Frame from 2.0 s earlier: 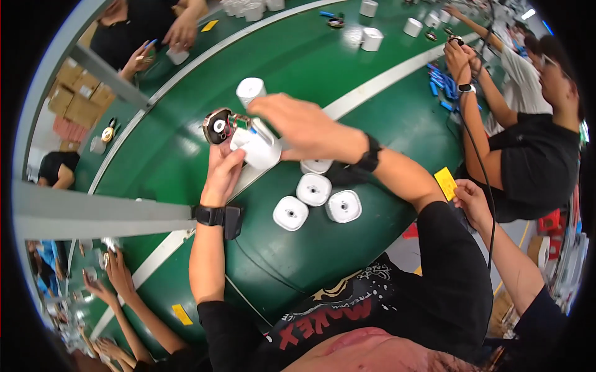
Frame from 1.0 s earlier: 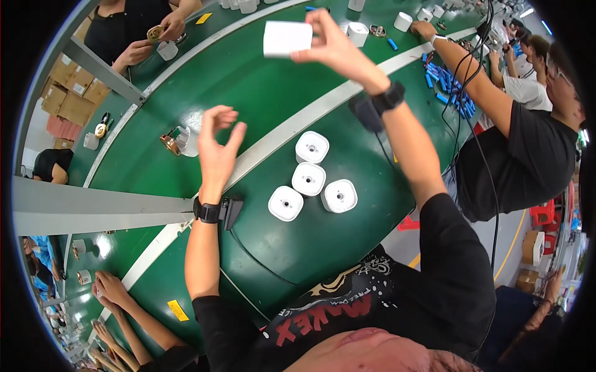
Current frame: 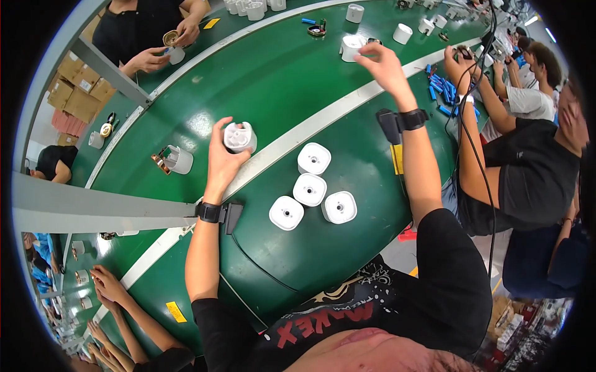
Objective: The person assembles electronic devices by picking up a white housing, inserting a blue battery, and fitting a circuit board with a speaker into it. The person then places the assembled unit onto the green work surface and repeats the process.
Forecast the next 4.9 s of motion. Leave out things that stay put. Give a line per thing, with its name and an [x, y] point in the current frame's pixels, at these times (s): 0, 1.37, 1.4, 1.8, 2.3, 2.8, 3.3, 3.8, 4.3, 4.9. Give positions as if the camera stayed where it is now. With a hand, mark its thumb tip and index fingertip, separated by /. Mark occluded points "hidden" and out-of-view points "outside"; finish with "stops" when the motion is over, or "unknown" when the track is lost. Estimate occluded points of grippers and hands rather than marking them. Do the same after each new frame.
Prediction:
white plastic housing: [239, 139] [256, 137] [258, 137] [264, 145] [267, 151] [260, 149] [253, 141] [262, 136] [209, 133] [189, 152]
speaker, circuit board and battery assembly: [374, 44] [278, 71] [274, 72] [260, 139] [276, 94] [275, 104] [262, 90] [266, 85] [210, 115] [194, 130]
white plastic housing: [352, 47] [352, 47] [352, 47] [352, 47] [352, 47] [352, 47] [352, 47] [352, 47] [288, 77] [257, 131]
left hand: [248, 148]/[234, 121] [266, 152]/[255, 115] [268, 153]/[258, 114] [273, 161]/[273, 118] [267, 162]/[278, 124] [253, 156]/[274, 122] [243, 145]/[263, 113] [255, 143]/[260, 108] [223, 137]/[197, 122] [272, 139]/[254, 119]
right hand: [353, 59]/[358, 51] [291, 86]/[289, 85] [289, 91]/[287, 90] [279, 111]/[275, 108] [281, 101]/[273, 104] [280, 116]/[274, 119] [271, 157]/[255, 111] [284, 143]/[267, 106] [296, 82]/[293, 63] [282, 134]/[275, 123]

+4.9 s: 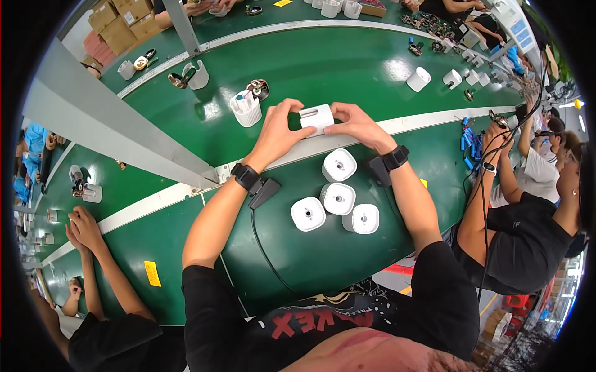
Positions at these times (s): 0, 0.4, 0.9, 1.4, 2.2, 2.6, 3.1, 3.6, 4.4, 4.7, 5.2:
white plastic housing: [317, 119] [314, 123] [313, 124] [300, 119] [298, 123] [308, 121] [305, 123] [312, 131] [314, 135] stops
speaker, circuit board and battery assembly: hidden hidden hidden [433, 83] [415, 84] [425, 82] [387, 104] [316, 95] [339, 102] [338, 108] [354, 109]
left hand: [315, 134]/[304, 109] [309, 136]/[299, 114] [306, 136]/[298, 112] [296, 132]/[291, 104] [302, 137]/[297, 105] [312, 136]/[308, 104] [312, 136]/[309, 103] [317, 148]/[315, 107] [314, 152]/[318, 115] unknown
right hand: [326, 132]/[322, 120] [320, 138]/[319, 121] [316, 142]/[315, 124] [317, 134]/[317, 127] [419, 93]/[425, 85] [429, 82]/[432, 82] [396, 97]/[385, 96] [334, 107]/[333, 99] [337, 107]/[328, 111] [338, 106]/[327, 105] [336, 117]/[335, 108]

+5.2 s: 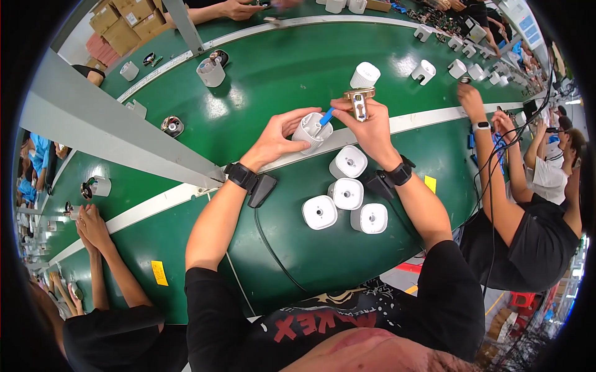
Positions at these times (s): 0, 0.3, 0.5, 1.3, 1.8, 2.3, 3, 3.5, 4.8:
white plastic housing: [312, 132] [311, 132] [310, 129] [317, 133] [261, 104] [228, 120] stops
speaker, circuit board and battery assembly: [355, 103] [342, 110] [325, 110] [309, 97] [276, 103] [197, 129] stops
white plastic housing: [364, 76] [364, 76] [364, 76] [364, 76] [346, 80] [335, 111] [324, 122] [318, 122] [315, 119]
speaker, circuit board and battery assembly: hidden [445, 78] [445, 78] [445, 78] [445, 78] [445, 78] [418, 81] [409, 77] [343, 101]
left hand: [311, 148]/[318, 109] [310, 150]/[318, 111] [309, 143]/[314, 104] [312, 136]/[314, 103] [282, 107]/[256, 68] [326, 130]/[317, 91] [326, 143]/[322, 115] [324, 139]/[319, 109] [329, 141]/[319, 105]
right hand: [336, 112]/[335, 102] [327, 124]/[326, 111] [325, 138]/[321, 113] [336, 139]/[328, 103] [341, 92]/[342, 74] [414, 81]/[404, 85] [431, 95]/[432, 93] [406, 76]/[396, 70] [335, 130]/[331, 108]

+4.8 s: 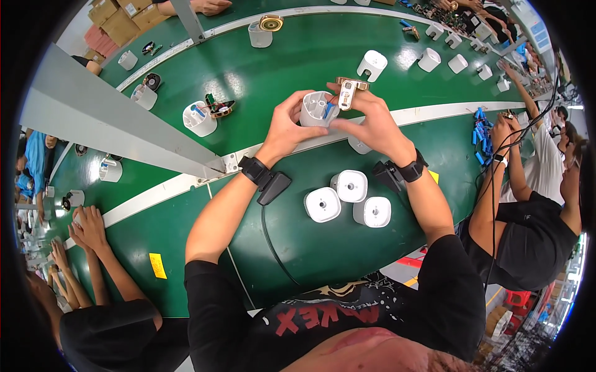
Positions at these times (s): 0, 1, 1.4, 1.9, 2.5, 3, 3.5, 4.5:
white plastic housing: [317, 111] [278, 90] [265, 90] [247, 98] stops
speaker, circuit board and battery assembly: [347, 92] [302, 94] [284, 89] [269, 94] stops
white plastic housing: [372, 65] [372, 65] [354, 68] [341, 94] [324, 112] [317, 116] stops
white plastic housing: [359, 144] [359, 144] [359, 144] [359, 144] [370, 139] [359, 158] stops
left hand: [329, 132]/[320, 95] [299, 107]/[275, 88] [272, 96]/[258, 74] [307, 108]/[306, 106] [328, 129]/[315, 101] [320, 136]/[311, 106] [314, 131]/[305, 108] [318, 130]/[305, 103]
right hand: [336, 121]/[332, 99] [354, 138]/[341, 109] [356, 73]/[353, 50] [353, 107]/[362, 94] [360, 140]/[360, 124] [370, 117]/[369, 109] [357, 107]/[368, 100] [356, 105]/[362, 105]

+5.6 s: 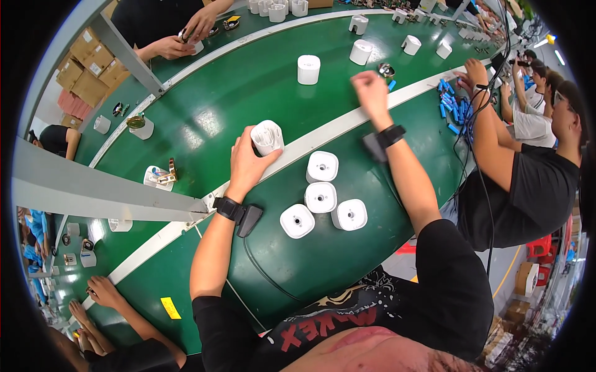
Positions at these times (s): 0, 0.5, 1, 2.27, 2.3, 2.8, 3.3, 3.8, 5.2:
white plastic housing: [267, 138] [263, 143] [258, 146] [249, 140] [249, 141] [219, 136] [163, 181] stops
speaker, circuit board and battery assembly: [386, 73] [386, 71] [320, 83] [241, 105] [240, 106] [205, 123] [152, 164] stops
white plastic housing: [308, 69] [308, 69] [308, 69] [308, 69] [308, 69] [267, 88] [281, 113] [275, 125] [268, 127]
white plastic housing: [361, 51] [361, 51] [361, 51] [361, 51] [361, 51] [361, 51] [361, 51] [361, 51] [296, 95]
left hand: [280, 151]/[263, 130] [282, 150]/[265, 127] [287, 150]/[272, 120] [285, 140]/[270, 114] [284, 138]/[269, 114] [242, 133]/[213, 122] [286, 130]/[248, 102] [285, 138]/[267, 114] [278, 140]/[259, 120]
right hand: [355, 80]/[358, 80] [383, 77]/[388, 76] [317, 83]/[314, 85] [286, 153]/[271, 111] [286, 152]/[271, 110] [269, 95]/[259, 70] [289, 126]/[294, 110] [306, 123]/[304, 117] [317, 102]/[315, 94]

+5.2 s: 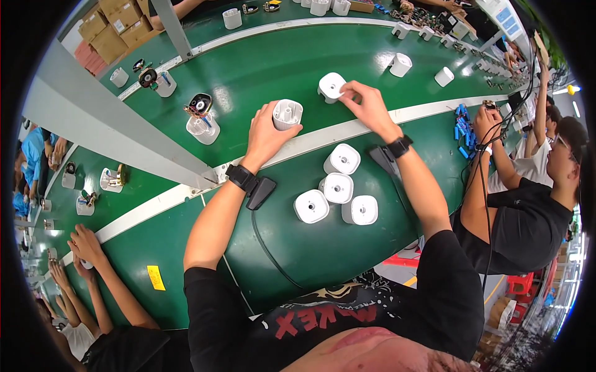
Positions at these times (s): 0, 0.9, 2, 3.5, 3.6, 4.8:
white plastic housing: [331, 87] [308, 152] stops
speaker, circuit board and battery assembly: hidden hidden hidden [388, 85] [364, 78] [310, 81]
left hand: [298, 128]/[283, 105] [297, 128]/[285, 106] [290, 126]/[279, 107] [301, 126]/[288, 103] [300, 126]/[287, 103] [305, 135]/[298, 102]
right hand: [342, 100]/[342, 92] [346, 109]/[346, 108] unknown

